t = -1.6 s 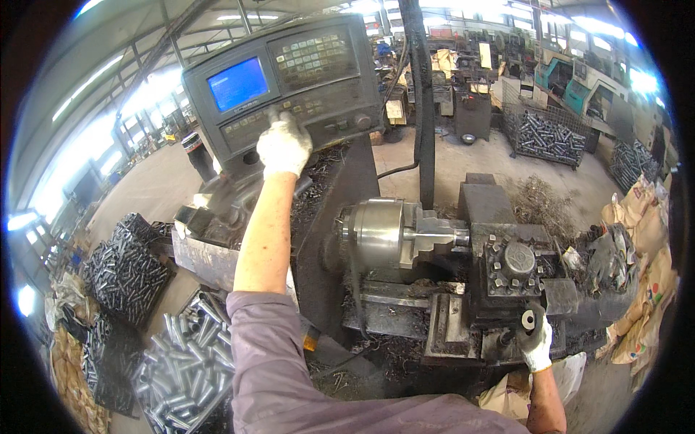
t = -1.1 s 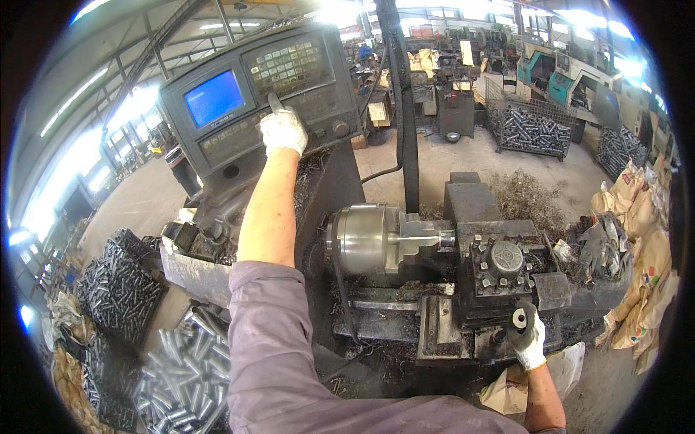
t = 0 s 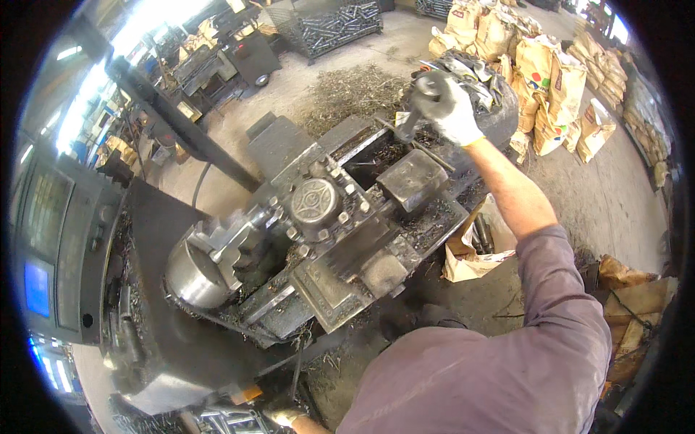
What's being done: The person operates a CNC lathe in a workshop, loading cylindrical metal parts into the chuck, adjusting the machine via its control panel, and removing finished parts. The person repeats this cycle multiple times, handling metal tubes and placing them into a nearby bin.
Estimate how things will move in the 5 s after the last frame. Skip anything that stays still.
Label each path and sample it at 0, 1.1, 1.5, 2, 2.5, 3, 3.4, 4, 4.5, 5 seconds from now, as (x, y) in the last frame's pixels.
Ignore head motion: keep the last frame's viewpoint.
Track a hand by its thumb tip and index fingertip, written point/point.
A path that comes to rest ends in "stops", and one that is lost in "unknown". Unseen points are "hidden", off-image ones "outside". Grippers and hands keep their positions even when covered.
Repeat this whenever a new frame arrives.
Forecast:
left hand: (284, 389)/(274, 391) (271, 398)/(268, 405) (271, 397)/(270, 401) (257, 401)/(259, 394) (193, 361)/(181, 358) (121, 247)/(95, 241) (274, 361)/(269, 359) (492, 430)/(493, 429) unknown
right hand: (417, 96)/(423, 79) (365, 162)/(352, 145) (374, 161)/(383, 161) (331, 178)/(323, 153) (318, 181)/(311, 156) (308, 183)/(299, 161) (313, 174)/(307, 155) (264, 396)/(246, 400) outside unknown

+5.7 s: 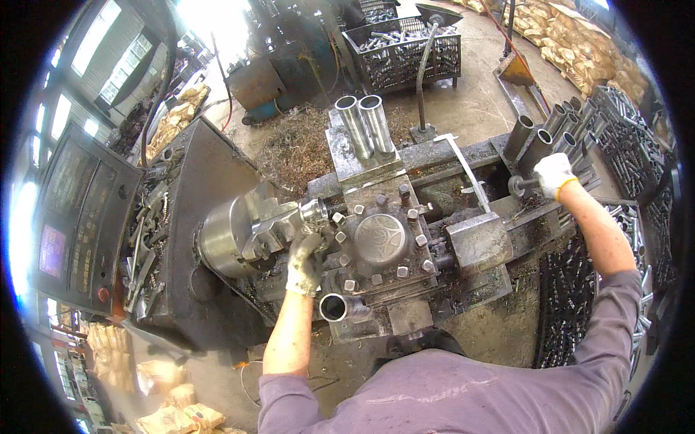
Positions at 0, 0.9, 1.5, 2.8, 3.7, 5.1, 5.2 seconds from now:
double-ended steel plug gauge: (530, 184) (346, 199) stops
left hand: (320, 239)/(324, 221) (315, 223)/(307, 212) stops
right hand: (542, 177)/(545, 178) (371, 202)/(374, 192) (373, 204)/(370, 201) (364, 206)/(363, 201) (375, 206)/(371, 196) (367, 208)/(369, 202) (368, 208)/(369, 203)

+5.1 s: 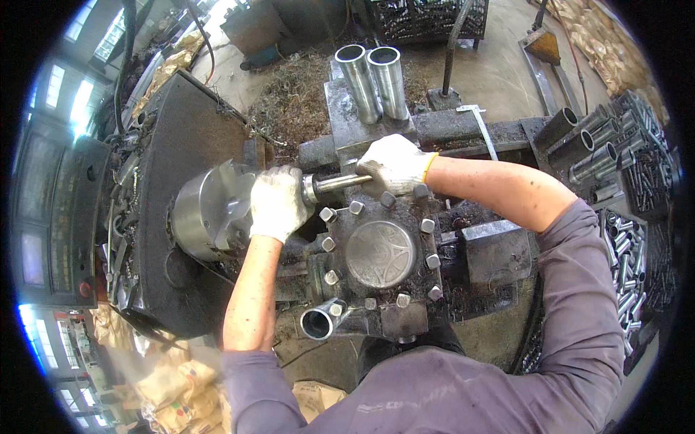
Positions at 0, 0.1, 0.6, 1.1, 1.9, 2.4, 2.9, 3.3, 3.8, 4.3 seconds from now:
double-ended steel plug gauge: (339, 182) (339, 182) (338, 183) (339, 181) (494, 149) (529, 167) (569, 193) stops
left hand: (305, 195)/(297, 183) (306, 195)/(297, 184) (304, 196)/(296, 181) (308, 200)/(297, 179) (300, 201)/(292, 176) (304, 197)/(297, 188) (83, 189)/(76, 185) (78, 190)/(70, 177) (62, 171)/(54, 169) (69, 161)/(62, 155)
right hand: (368, 187)/(371, 179) (370, 187)/(371, 179) (367, 176)/(365, 173) (375, 183)/(372, 174) (522, 156)/(523, 147) (546, 176)/(548, 177) (387, 209)/(375, 176) (391, 210)/(381, 185) (392, 210)/(382, 190) (388, 214)/(377, 199)

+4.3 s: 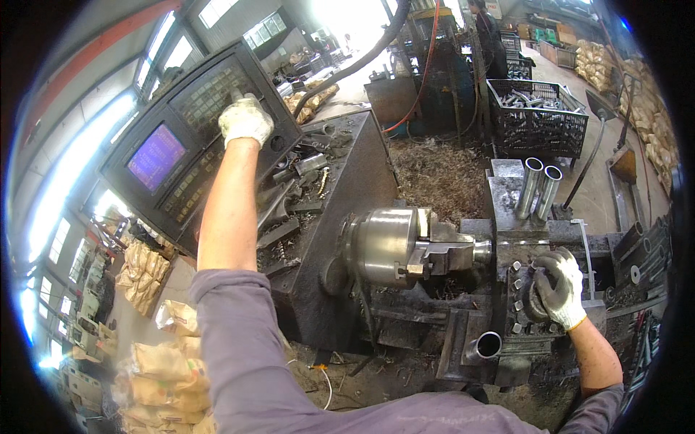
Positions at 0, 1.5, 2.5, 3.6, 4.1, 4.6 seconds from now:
left hand: (256, 114)/(247, 104) (255, 100)/(245, 93) (254, 105)/(243, 97) (263, 89)/(255, 84) (294, 82)/(278, 73) (338, 355)/(351, 349)

